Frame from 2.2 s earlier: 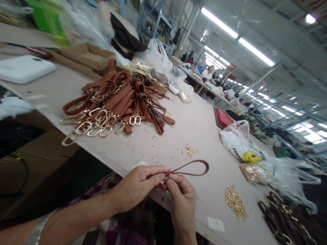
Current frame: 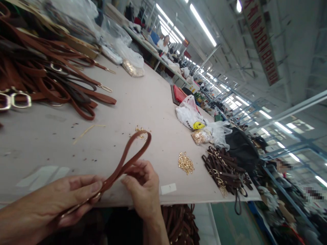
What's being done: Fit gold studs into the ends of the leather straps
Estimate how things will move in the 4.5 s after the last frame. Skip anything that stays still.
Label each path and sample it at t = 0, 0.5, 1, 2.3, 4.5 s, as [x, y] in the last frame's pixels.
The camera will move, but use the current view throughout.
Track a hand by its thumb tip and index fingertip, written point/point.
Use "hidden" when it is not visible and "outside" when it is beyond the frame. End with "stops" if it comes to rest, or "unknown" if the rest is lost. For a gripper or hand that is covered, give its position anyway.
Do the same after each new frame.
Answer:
right hand: [125, 177]/[133, 165] [181, 168]/[178, 165] [180, 168]/[177, 163] [107, 187]/[103, 189] unknown

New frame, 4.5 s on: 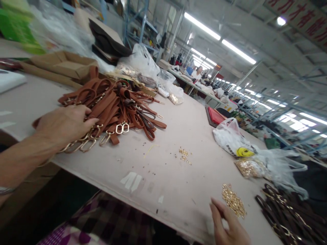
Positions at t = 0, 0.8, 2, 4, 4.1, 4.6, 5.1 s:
brown leather loop strap with gold clasp: [100, 110] [121, 135] [159, 164] hidden [169, 173] [169, 174] [169, 177]
left hand: [99, 120]/[92, 120] [116, 151]/[123, 147] [149, 184]/[155, 177] unknown

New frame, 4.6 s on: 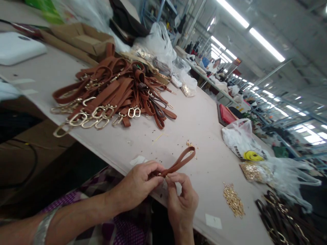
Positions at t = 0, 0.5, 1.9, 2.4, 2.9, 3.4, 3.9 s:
brown leather loop strap with gold clasp: hidden hidden hidden hidden hidden [167, 146] [184, 175]
left hand: [162, 179]/[168, 178] [159, 181]/[167, 179] [148, 150]/[149, 144] unknown

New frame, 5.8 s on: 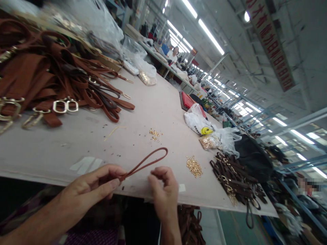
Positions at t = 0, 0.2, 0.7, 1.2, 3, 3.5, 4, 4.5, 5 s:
brown leather loop strap with gold clasp: [141, 165] [125, 152] [128, 155] [135, 154] hidden hidden hidden hidden hidden
brown leather loop strap with gold clasp: hidden hidden hidden hidden hidden [23, 75] [43, 91] [97, 138] [108, 145]
small gold stud: hidden hidden [184, 157] [120, 173] hidden hidden hidden hidden hidden
left hand: [121, 182]/[126, 180] [116, 173]/[122, 166] [114, 178]/[122, 172] [113, 176]/[121, 173] [88, 142]/[86, 136] [36, 100]/[5, 93] [43, 109]/[44, 112] [83, 155]/[97, 141] [93, 159]/[102, 163]
right hand: [154, 175]/[156, 172] [188, 159]/[187, 155] [187, 157]/[185, 155] [126, 177]/[124, 178] unknown

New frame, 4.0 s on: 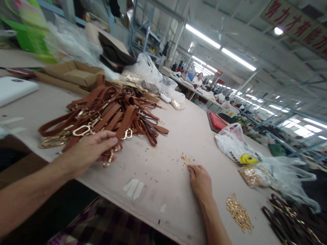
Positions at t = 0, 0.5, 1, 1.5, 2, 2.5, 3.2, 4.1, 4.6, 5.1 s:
brown leather loop strap with gold clasp: [123, 127] [148, 163] [155, 171] [160, 172] [166, 179] [175, 188] [179, 186] [185, 201] [182, 192] [178, 184]
left hand: [122, 139]/[121, 140] [138, 178]/[147, 165] [145, 183]/[149, 188] [152, 189]/[160, 185] [155, 200]/[163, 191] [154, 208]/[163, 196] [164, 206]/[172, 196] unknown
right hand: [192, 168]/[189, 167] [192, 170]/[193, 173] [193, 171]/[190, 172] [165, 191]/[163, 191] [159, 198]/[154, 200] [167, 208]/[163, 207] [171, 209]/[168, 212] [171, 211]/[176, 215] [255, 229]/[254, 226] [255, 231]/[252, 227]

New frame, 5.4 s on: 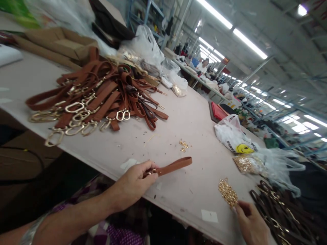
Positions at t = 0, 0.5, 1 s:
left hand: [160, 174]/[162, 174] [156, 177]/[161, 179] [157, 176]/[157, 182]
right hand: [233, 202]/[236, 201] [167, 181]/[167, 181] [163, 181]/[164, 181]

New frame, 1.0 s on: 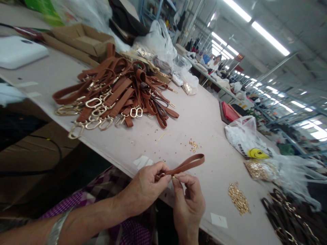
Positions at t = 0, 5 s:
left hand: [171, 175]/[170, 181] [86, 94]/[78, 89]

